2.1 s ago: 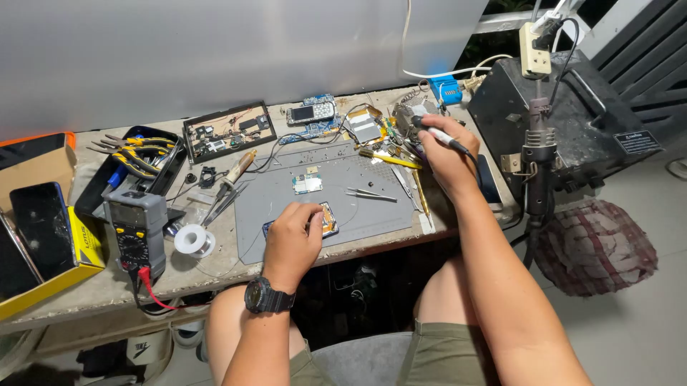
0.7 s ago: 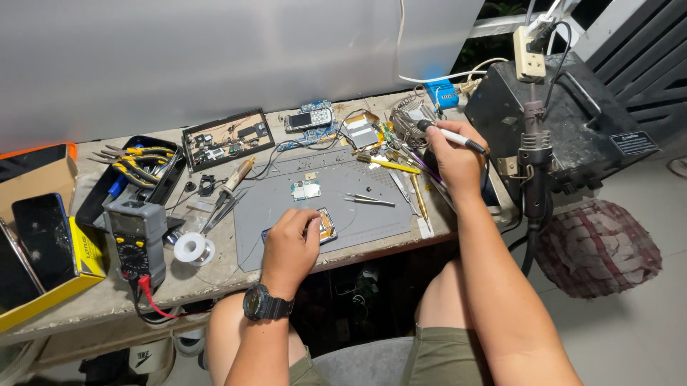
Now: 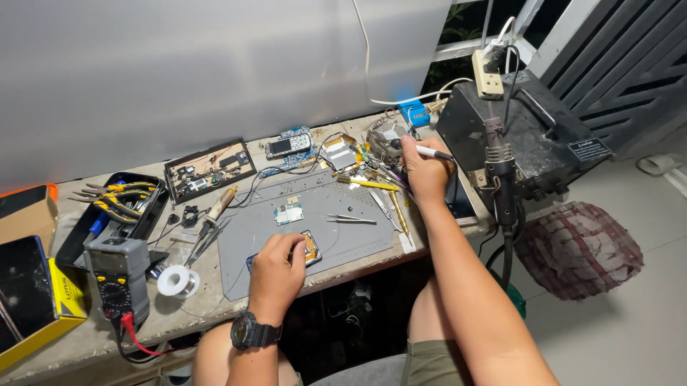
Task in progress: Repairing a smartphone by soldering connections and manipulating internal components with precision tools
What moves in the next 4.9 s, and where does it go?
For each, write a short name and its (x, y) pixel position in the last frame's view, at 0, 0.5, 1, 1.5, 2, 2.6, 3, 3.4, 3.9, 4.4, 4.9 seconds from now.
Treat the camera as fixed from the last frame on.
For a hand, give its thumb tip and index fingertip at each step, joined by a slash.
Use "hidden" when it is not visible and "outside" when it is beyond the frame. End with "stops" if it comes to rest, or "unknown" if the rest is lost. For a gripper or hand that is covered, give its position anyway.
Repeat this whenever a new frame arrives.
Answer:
white-handled soldering iron: (412, 148) (422, 171) (414, 211) (385, 242) (390, 241) (390, 238) (387, 237) (386, 237) (384, 235) (361, 245) (336, 251)
opened blue smartphone with orange flex cable: (290, 254) (290, 254) (290, 254) (290, 254) (288, 252) (288, 257) (298, 271) (296, 273) (299, 269) (301, 261) (303, 259)
left hand: (300, 246)/(305, 241) (300, 240)/(304, 238) (287, 239)/(290, 237) (293, 249)/(292, 246) (306, 268)/(300, 236) (304, 257)/(278, 229) (299, 247)/(272, 253) (298, 245)/(265, 253) (331, 299)/(281, 231) (278, 249)/(268, 232) (281, 243)/(280, 242)
right hand: (407, 137)/(409, 151) (420, 159)/(423, 172) (419, 197)/(414, 209) (386, 243)/(388, 234) (388, 244)/(392, 234) (386, 240)/(391, 231) (385, 239)/(391, 230) (385, 239)/(389, 229) (380, 238)/(386, 229) (352, 246)/(358, 237) (327, 251)/(333, 244)

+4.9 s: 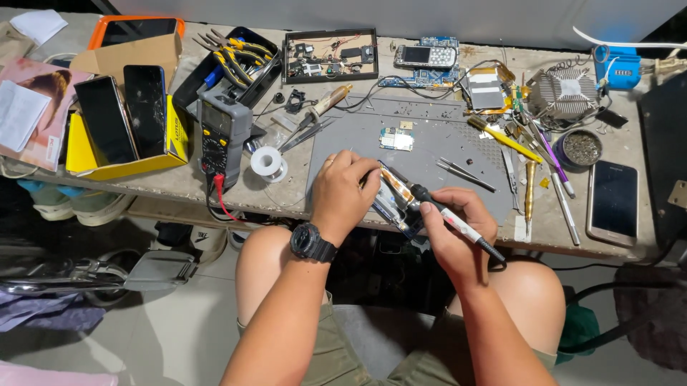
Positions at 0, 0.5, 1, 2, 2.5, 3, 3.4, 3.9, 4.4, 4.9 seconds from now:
white-handled soldering iron: (437, 207) (436, 201) (439, 193) (439, 194) (438, 192) (439, 192) (438, 192) (438, 193) (441, 181) (441, 188)
right hand: (427, 203)/(437, 198) (428, 198)/(438, 192) (431, 190)/(440, 185) (432, 189)/(441, 186) (432, 189)/(441, 185) (432, 188)/(441, 184) (431, 189)/(441, 183) (429, 192)/(440, 185) (431, 176)/(438, 176) (429, 187)/(437, 178)

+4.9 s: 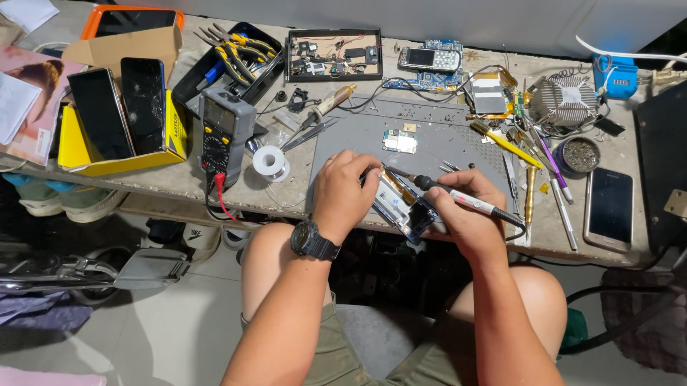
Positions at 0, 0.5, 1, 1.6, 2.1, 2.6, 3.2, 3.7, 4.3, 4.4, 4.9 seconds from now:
white-handled soldering iron: (444, 191) (445, 190) (443, 190) (445, 191) (447, 189) (447, 186) (452, 184) (449, 185) (448, 182) (448, 182) (482, 174)
left hand: (375, 173)/(376, 169) (374, 172)/(376, 169) (374, 171)/(376, 167) (373, 171)/(377, 167) (372, 169)/(376, 165) (375, 170)/(375, 166) (375, 171)/(376, 167) (374, 171)/(373, 168) (374, 170)/(373, 168) (374, 171)/(373, 169) (362, 164)/(365, 161)
right hand: (432, 190)/(440, 182) (432, 190)/(442, 182) (426, 192)/(433, 184) (430, 187)/(438, 183) (435, 185)/(442, 182) (429, 181)/(437, 181) (441, 178)/(447, 179) (438, 177)/(444, 179) (435, 177)/(441, 177) (436, 178)/(443, 174) (476, 168)/(481, 166)

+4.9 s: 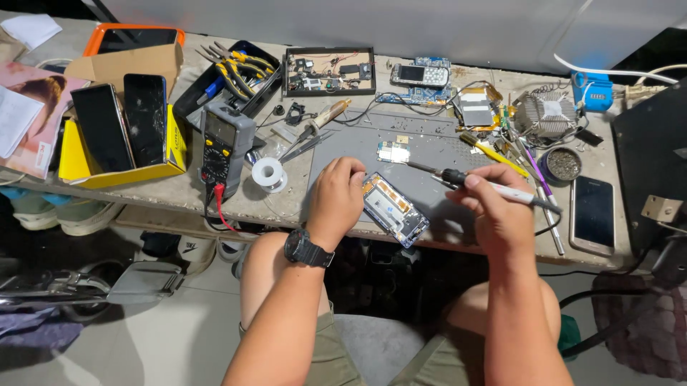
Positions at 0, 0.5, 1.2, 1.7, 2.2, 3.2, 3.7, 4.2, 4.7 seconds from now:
white-handled soldering iron: (472, 182) (456, 200) (459, 199) (464, 198) (469, 198) (466, 195) (467, 198) (488, 199) outside
left hand: (358, 174)/(360, 171) (350, 163)/(355, 158) (345, 156)/(348, 161) (346, 138)/(345, 133) (316, 73)/(331, 69) (348, 168)/(350, 165) (351, 165)/(353, 161) (363, 167)/(365, 162) (409, 227)/(418, 187)
right hand: (466, 177)/(471, 175) (449, 195)/(453, 191) (454, 196)/(457, 192) (458, 193)/(460, 189) (455, 190)/(456, 186) (463, 189)/(465, 186) (460, 193)/(463, 188) (474, 192)/(479, 187) (657, 124)/(673, 121)

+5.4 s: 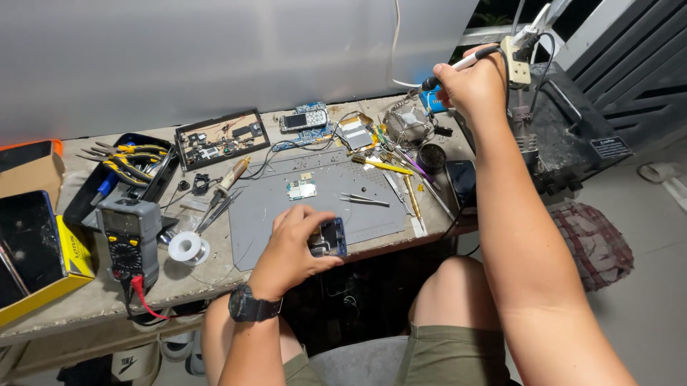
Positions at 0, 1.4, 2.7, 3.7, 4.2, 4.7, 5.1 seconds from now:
white-handled soldering iron: (447, 73) (425, 89) stops
opened blue smartphone with orange flex cable: (324, 237) (292, 221) (321, 238) (321, 247) (314, 239) (310, 237) (302, 232)
left hand: (340, 264)/(335, 219) (244, 201)/(302, 186) (336, 233)/(331, 200) (333, 231)/(344, 235) (305, 212)/(321, 205) (296, 213)/(317, 211) (284, 207)/(303, 203)
right hand: (438, 65)/(463, 58) (316, 233)/(310, 223) (338, 222)/(331, 207) (337, 222)/(333, 214) (340, 211)/(336, 197) (336, 213)/(333, 197) (333, 214)/(329, 204)

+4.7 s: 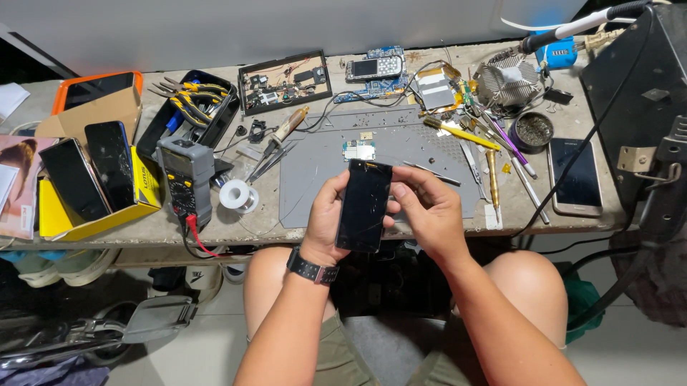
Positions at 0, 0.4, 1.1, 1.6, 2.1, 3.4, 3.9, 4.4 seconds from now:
opened blue smartphone with orange flex cable: (364, 206) (357, 199) (356, 170) (361, 177) (359, 178) (369, 192) stops
left hand: (352, 180)/(376, 181) (340, 171)/(362, 169) (347, 171)/(336, 146) (354, 185)/(334, 142) (350, 185)/(331, 141) (358, 198)/(351, 150) stops
right hand: (397, 187)/(397, 168) (393, 189)/(390, 176) (391, 197)/(387, 175) (389, 199)/(387, 178) (386, 200)/(384, 180) (388, 197)/(388, 171) stops

